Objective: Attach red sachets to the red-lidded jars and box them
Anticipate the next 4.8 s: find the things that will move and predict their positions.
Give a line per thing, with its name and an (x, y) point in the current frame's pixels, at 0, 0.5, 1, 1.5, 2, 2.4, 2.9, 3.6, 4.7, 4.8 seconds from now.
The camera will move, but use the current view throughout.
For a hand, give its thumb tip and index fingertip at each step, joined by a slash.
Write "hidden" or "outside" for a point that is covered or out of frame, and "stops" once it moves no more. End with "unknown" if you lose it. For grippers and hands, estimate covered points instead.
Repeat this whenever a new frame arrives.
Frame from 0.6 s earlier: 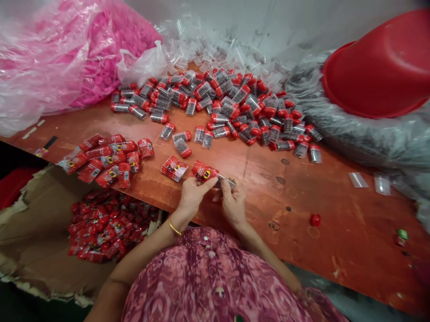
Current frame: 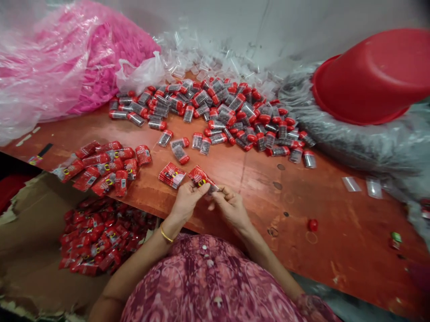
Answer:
red-lidded clear jar: (206, 183) (121, 168) (133, 169) stops
red printed sachet: (201, 178) (120, 165) (134, 167) stops
red-lidded clear jar: hidden (237, 135) (225, 170) (226, 169) (228, 171) (228, 171) (228, 169) (223, 195) (217, 186) (215, 184)
red printed sachet: (173, 175) (173, 175) (176, 174) (177, 177) (188, 173) (198, 180) (193, 173) (203, 181) (202, 175) (201, 175)
left hand: (213, 184)/(208, 185) (130, 171)/(125, 171) (181, 174)/(178, 171) (177, 170)/(174, 166) (192, 172)/(195, 164) (205, 183)/(205, 187) (196, 171)/(192, 175) (203, 176)/(201, 183) (215, 184)/(209, 179) (215, 185)/(209, 178)
right hand: (211, 192)/(210, 192) (228, 141)/(230, 132) (221, 180)/(225, 169) (213, 183)/(214, 175) (197, 173)/(191, 176) (209, 173)/(209, 186) (232, 166)/(220, 162) (229, 200)/(224, 189) (223, 195)/(220, 180) (220, 194)/(216, 179)

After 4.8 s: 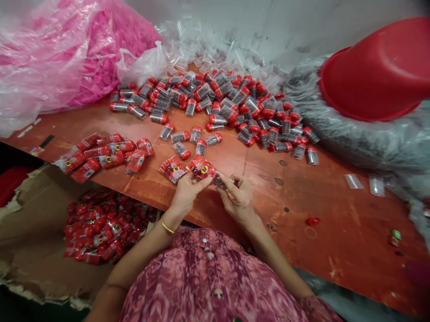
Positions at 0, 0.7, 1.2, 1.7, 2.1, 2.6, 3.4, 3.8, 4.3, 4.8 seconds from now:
red-lidded clear jar: (216, 178) (201, 175) (197, 175) (144, 174) (141, 167) (145, 174) stops
red printed sachet: (202, 168) (189, 167) (190, 170) (144, 172) (142, 165) (146, 172) stops
red-lidded clear jar: (181, 150) (181, 150) (181, 150) (180, 149) (212, 154) (221, 172) (239, 177) (239, 177) (240, 176) (250, 179)
red printed sachet: (174, 169) (174, 169) (174, 169) (174, 169) (174, 169) (173, 167) (194, 167) (201, 167) (204, 169) (209, 169)
red-lidded clear jar: (200, 148) (200, 148) (200, 148) (200, 145) hidden hidden hidden (226, 168) stops
left hand: (217, 178)/(210, 172) (200, 166)/(199, 171) (204, 176)/(205, 181) (159, 175)/(157, 180) (147, 169)/(134, 153) (175, 163)/(173, 165) (191, 158)/(192, 156) (202, 166)/(202, 174) (206, 165)/(202, 169) (209, 163)/(206, 171)
right hand: (221, 188)/(218, 173) (208, 183)/(207, 184) (202, 183)/(199, 185) (177, 164)/(172, 160) (208, 162)/(204, 154) (216, 175)/(218, 165) (208, 167)/(208, 159) (208, 164)/(207, 174) (227, 174)/(237, 173) (252, 183)/(249, 175)

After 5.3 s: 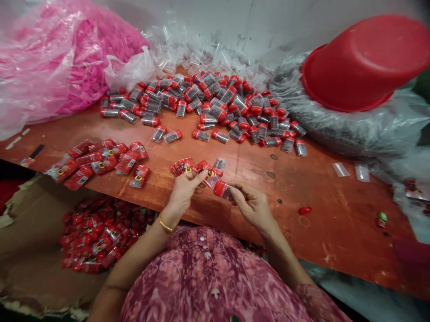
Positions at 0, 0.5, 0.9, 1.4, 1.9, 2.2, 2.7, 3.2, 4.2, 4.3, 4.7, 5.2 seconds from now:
red-lidded clear jar: (225, 191) (217, 182) (205, 174) (197, 172) (199, 172) (197, 170) (195, 175) (193, 174) (115, 188) stops
red printed sachet: (209, 174) (208, 172) (197, 165) (192, 165) (195, 166) (192, 162) (189, 170) (187, 170) (117, 188) stops
red-lidded clear jar: (202, 135) (202, 135) (202, 135) (202, 135) (202, 135) (202, 135) (202, 135) (202, 135) (211, 153) stops
red-lidded clear jar: (219, 166) (219, 166) (219, 166) (219, 166) (219, 166) (219, 166) (219, 166) (219, 166) (226, 185) (233, 180) (237, 167) (237, 167)
left hand: (211, 170)/(206, 178) (219, 175)/(214, 174) (207, 170)/(204, 170) (208, 168)/(206, 169) (206, 171)/(209, 180) (201, 170)/(207, 180) (203, 170)/(204, 171) (200, 170)/(203, 173) (192, 173)/(188, 162) (194, 171)/(191, 163) (191, 168)/(188, 160) (185, 158)/(184, 153)
right hand: (230, 189)/(222, 189) (222, 183)/(216, 180) (216, 175)/(216, 181) (208, 177)/(211, 181) (210, 173)/(212, 179) (208, 173)/(210, 178) (204, 177)/(206, 181) (200, 183)/(202, 180) (208, 165)/(208, 151) (210, 166)/(207, 152) (206, 166)/(202, 162) (194, 163)/(194, 161)

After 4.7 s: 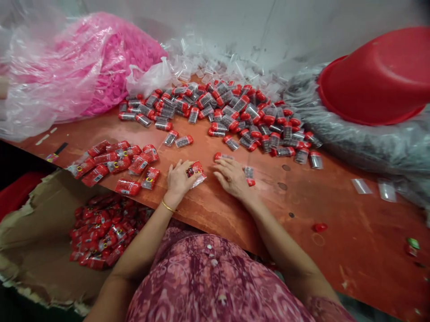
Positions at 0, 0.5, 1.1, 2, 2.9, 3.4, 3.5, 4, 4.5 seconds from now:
red-lidded clear jar: (223, 158) (223, 158) (223, 158) (228, 184) (222, 191) (215, 178) (213, 177) (212, 179) (209, 178)
red printed sachet: (196, 174) (197, 171) (200, 167) (203, 171) (210, 179) (201, 168) stops
left hand: (201, 172)/(198, 164) (196, 162)/(195, 157) (206, 170)/(204, 174) (205, 164)/(202, 168) (215, 176)/(209, 175) (212, 171)/(206, 170) (212, 171)/(207, 172) (215, 171)/(212, 172) (209, 174)/(216, 173)
right hand: (216, 172)/(212, 168) (205, 168)/(204, 166) (204, 173)/(203, 181) (233, 181)/(227, 184) (224, 187)/(220, 193) (222, 183)/(221, 183) (223, 182)/(221, 184) (218, 186)/(218, 186) (217, 185)/(215, 187)

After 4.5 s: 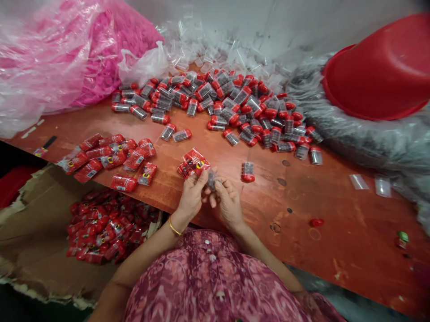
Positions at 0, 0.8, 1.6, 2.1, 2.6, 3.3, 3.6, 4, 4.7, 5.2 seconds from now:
red-lidded clear jar: (208, 174) (205, 174) (224, 183) (242, 189) (240, 187) (240, 185) (239, 187) (241, 181) (238, 189) (238, 184)
red printed sachet: (200, 164) (201, 166) (215, 164) (239, 188) (238, 186) (239, 183) (238, 185) (241, 178) stops
left hand: (208, 170)/(215, 170) (223, 179)/(222, 180) (221, 175)/(222, 175) (238, 193)/(242, 184) (238, 194)/(240, 186) (234, 192)/(236, 186) (229, 191)/(236, 185) (231, 190)/(235, 185) (240, 188)/(237, 191) (244, 191)/(237, 194)

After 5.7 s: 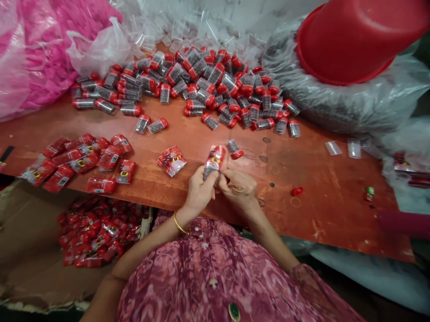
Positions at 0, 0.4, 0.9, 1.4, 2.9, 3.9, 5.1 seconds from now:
red-lidded clear jar: (214, 165) (219, 161) (215, 171) (137, 164) hidden hidden hidden
red printed sachet: (216, 159) (221, 158) (214, 170) (138, 161) hidden hidden hidden
red-lidded clear jar: (234, 148) (234, 148) (234, 148) (234, 148) (234, 148) (234, 148) (221, 177)
red printed sachet: (173, 161) (173, 161) (173, 161) (173, 161) (174, 160) (191, 157) (194, 165)
left hand: (215, 169)/(212, 175) (214, 176)/(214, 168) (210, 176)/(214, 168) (146, 168)/(145, 168) (171, 158)/(172, 154) (198, 161)/(194, 163) (197, 161)/(197, 168)
right hand: (222, 176)/(216, 181) (217, 169)/(212, 168) (210, 175)/(209, 174) (222, 175)/(219, 170) (222, 165)/(218, 164) (198, 162)/(193, 170) (227, 179)/(224, 179)

